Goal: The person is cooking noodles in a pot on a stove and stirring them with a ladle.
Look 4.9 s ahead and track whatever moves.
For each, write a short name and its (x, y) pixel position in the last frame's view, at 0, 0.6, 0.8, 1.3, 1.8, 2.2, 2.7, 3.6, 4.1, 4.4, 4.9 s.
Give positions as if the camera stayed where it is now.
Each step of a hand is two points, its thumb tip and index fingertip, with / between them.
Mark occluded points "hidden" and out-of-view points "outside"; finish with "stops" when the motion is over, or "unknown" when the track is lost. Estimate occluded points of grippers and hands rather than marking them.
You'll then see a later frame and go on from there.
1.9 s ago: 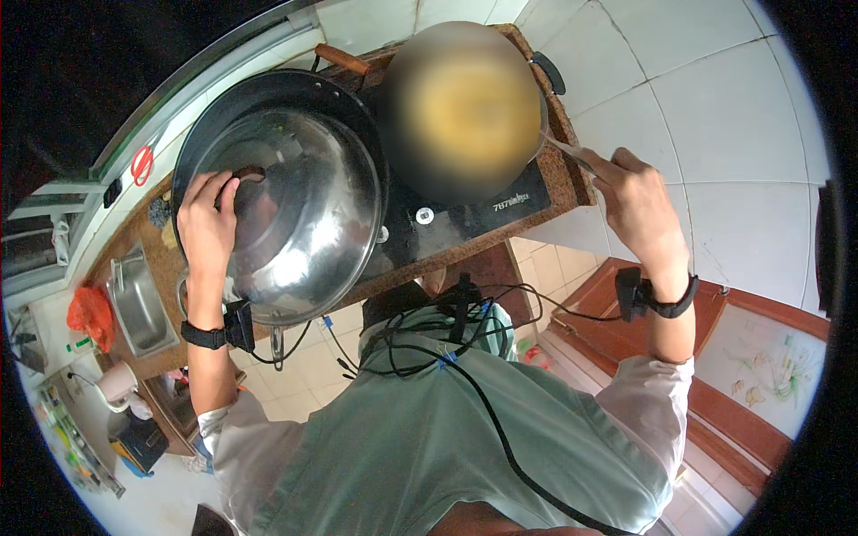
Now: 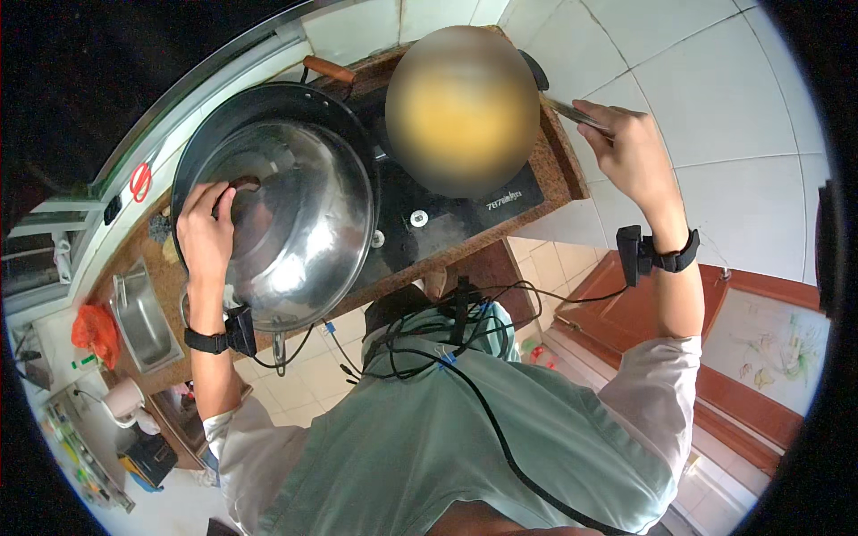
long-handled metal ladle: (552, 105) (539, 113) (537, 110) (544, 118) (533, 135) (538, 113) (523, 92) (529, 82) (486, 103) (479, 101) (517, 90)
left hand: (228, 190)/(221, 184) (229, 188)/(220, 185) (230, 189)/(221, 185) (230, 190)/(221, 187) (230, 188)/(221, 184) (230, 189)/(222, 186) (229, 189)/(222, 186) (226, 189)/(217, 185) (230, 187)/(223, 184) (228, 193)/(220, 189) (232, 426)/(241, 434)
right hand: (586, 126)/(581, 106) (564, 111)/(563, 112) (584, 112)/(581, 112) (605, 148)/(602, 132) (569, 134)/(569, 131) (600, 117)/(597, 116) (574, 117)/(558, 94) (585, 117)/(579, 95) (546, 98)/(545, 96) (539, 95)/(536, 95) (579, 94)/(580, 85)

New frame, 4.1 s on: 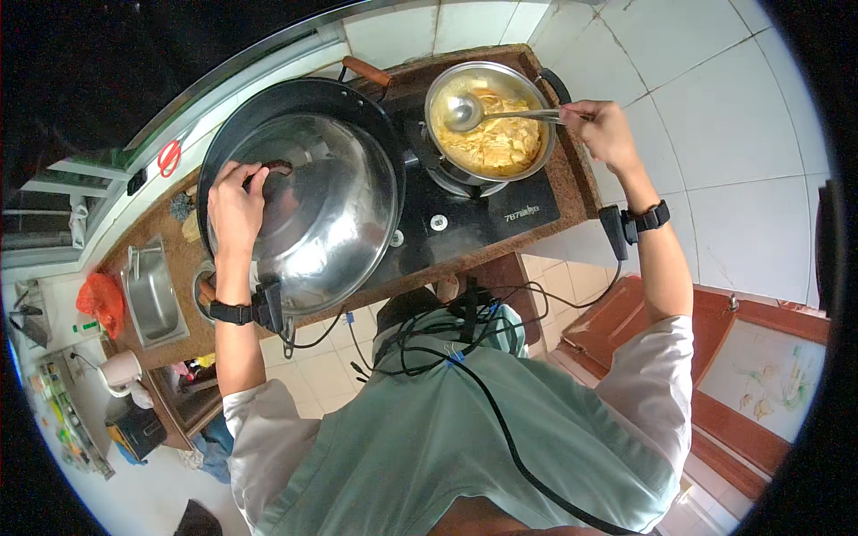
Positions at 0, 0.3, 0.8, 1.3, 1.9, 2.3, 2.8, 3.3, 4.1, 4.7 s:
long-handled metal ladle: (509, 114) (503, 112) (539, 104) (555, 104) (544, 131) (533, 123) (546, 96) (515, 122) (551, 97) (544, 123)
left hand: (261, 170)/(255, 166) (258, 175)/(251, 170) (230, 408)/(238, 416) (415, 409)/(411, 403) (282, 427)/(288, 426) (187, 296)/(182, 277) (263, 182)/(254, 159) (270, 180)/(261, 157) stops
right hand: (565, 113)/(565, 111) (560, 110)/(557, 110) (596, 109)/(598, 101) (611, 125)/(613, 108) (605, 130)/(605, 123) (600, 122)/(595, 124) (594, 116)/(595, 100) (575, 111)/(574, 111) (607, 108)/(608, 104) (597, 125)/(598, 124)

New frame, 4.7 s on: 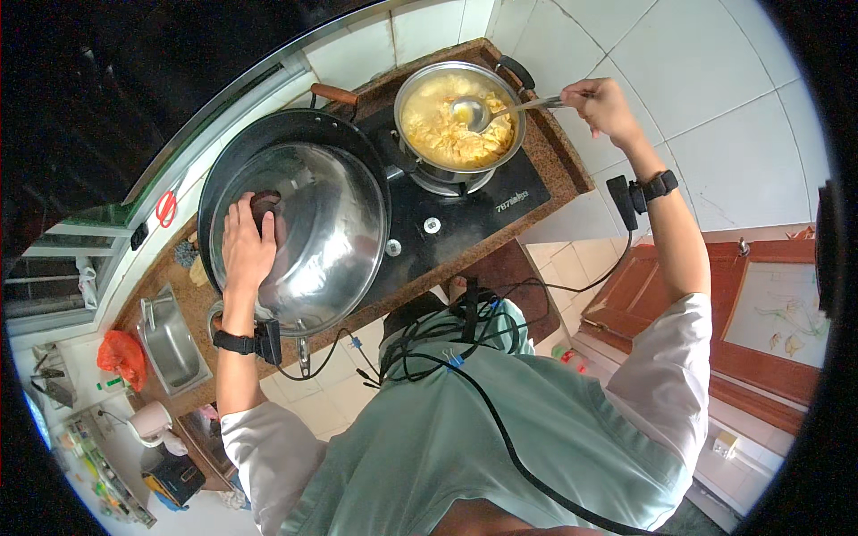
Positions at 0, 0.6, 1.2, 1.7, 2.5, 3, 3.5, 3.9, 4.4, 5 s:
long-handled metal ladle: (512, 109) (531, 105) (510, 97) (500, 75) (504, 111) (503, 100) (481, 106) (463, 112) (488, 92) (482, 99)
left hand: (265, 213)/(249, 192) (264, 214)/(250, 193) (261, 211)/(252, 191) (260, 213)/(246, 189) (253, 219)/(240, 198) stops
right hand: (563, 99)/(565, 98) (599, 112)/(596, 103) (554, 89)/(556, 85) (556, 74)/(557, 75) (520, 112)/(518, 106) (539, 90)/(537, 88) (523, 108)/(515, 97) (487, 109)/(485, 100) (541, 93)/(532, 80) (514, 120)/(501, 109)

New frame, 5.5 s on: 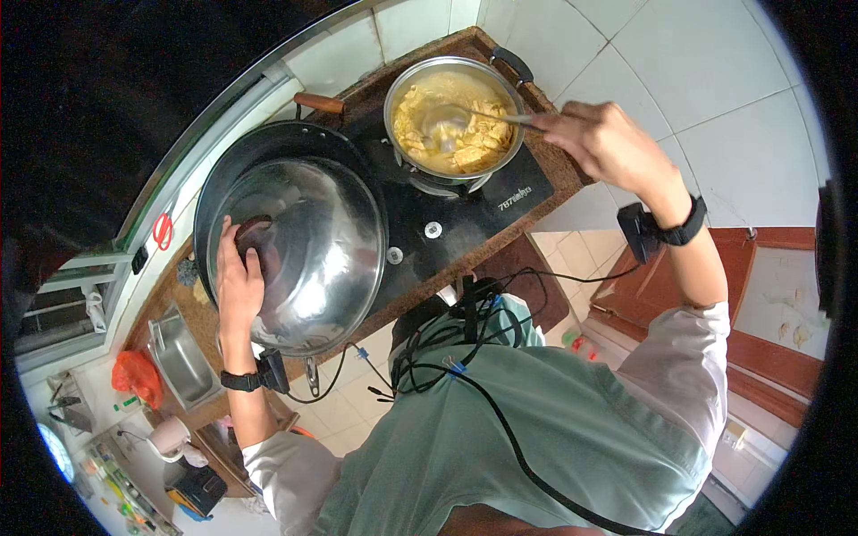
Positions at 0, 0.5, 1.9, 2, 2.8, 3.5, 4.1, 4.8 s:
long-handled metal ladle: (493, 117) (494, 123) (501, 99) (501, 102) (494, 136) (491, 108) (544, 97) (536, 137)
right hand: (568, 143)/(538, 119) (558, 148)/(527, 129) (547, 133)/(537, 124) (542, 136)/(532, 126) (560, 178)/(525, 144) (538, 140)/(512, 117) (558, 121)/(540, 103) (539, 137)/(520, 122)

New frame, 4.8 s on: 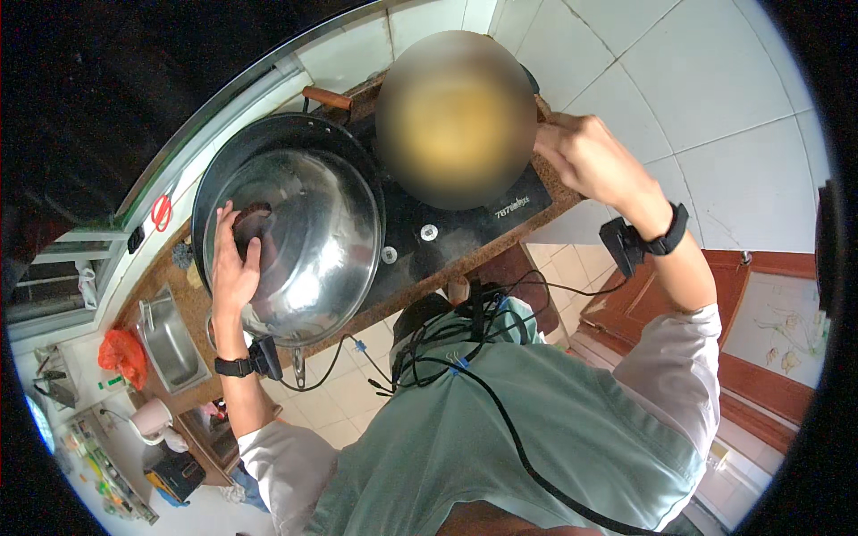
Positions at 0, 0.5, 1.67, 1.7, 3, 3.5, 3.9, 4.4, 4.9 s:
long-handled metal ladle: (539, 147) (529, 177) (485, 119) (482, 122) (538, 132) (503, 112) (463, 140) (524, 114) (557, 97)
right hand: (542, 147)/(525, 131) (568, 208)/(537, 176) (521, 140)/(507, 125) (516, 142)/(501, 129) (624, 220)/(614, 205) (578, 166)/(548, 133) (519, 174)/(503, 153) (635, 160)/(607, 132) (638, 159)/(644, 145)

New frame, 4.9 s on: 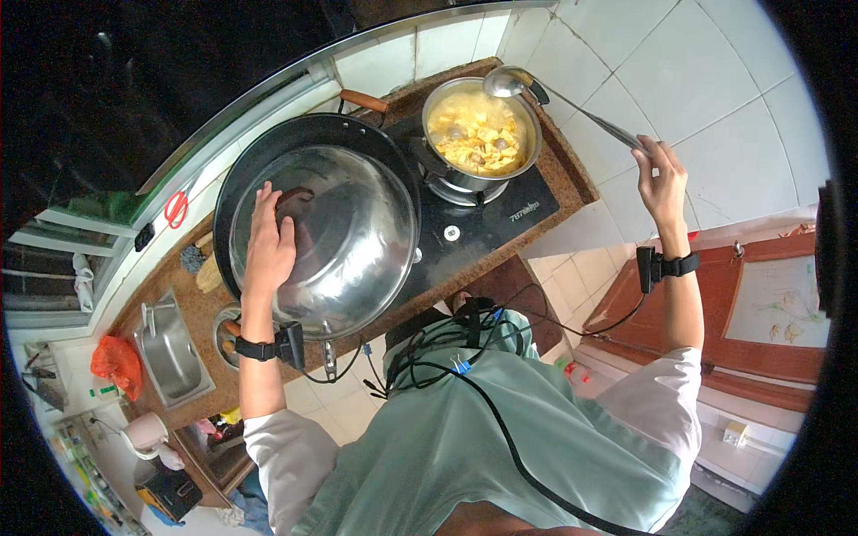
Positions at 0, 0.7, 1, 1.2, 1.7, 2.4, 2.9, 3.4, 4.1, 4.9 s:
long-handled metal ladle: (567, 102) (574, 115) (582, 116) (580, 120) (570, 139) (533, 116) (527, 105) (526, 111) (552, 93) (577, 110)
right hand: (636, 148)/(640, 136) (632, 167)/(637, 155) (636, 170)/(642, 160) (635, 168)/(641, 157) (623, 161)/(624, 148) (585, 137)/(583, 118) (579, 126)/(576, 108) (582, 134)/(579, 115) (600, 122)/(601, 107) (628, 138)/(629, 121)

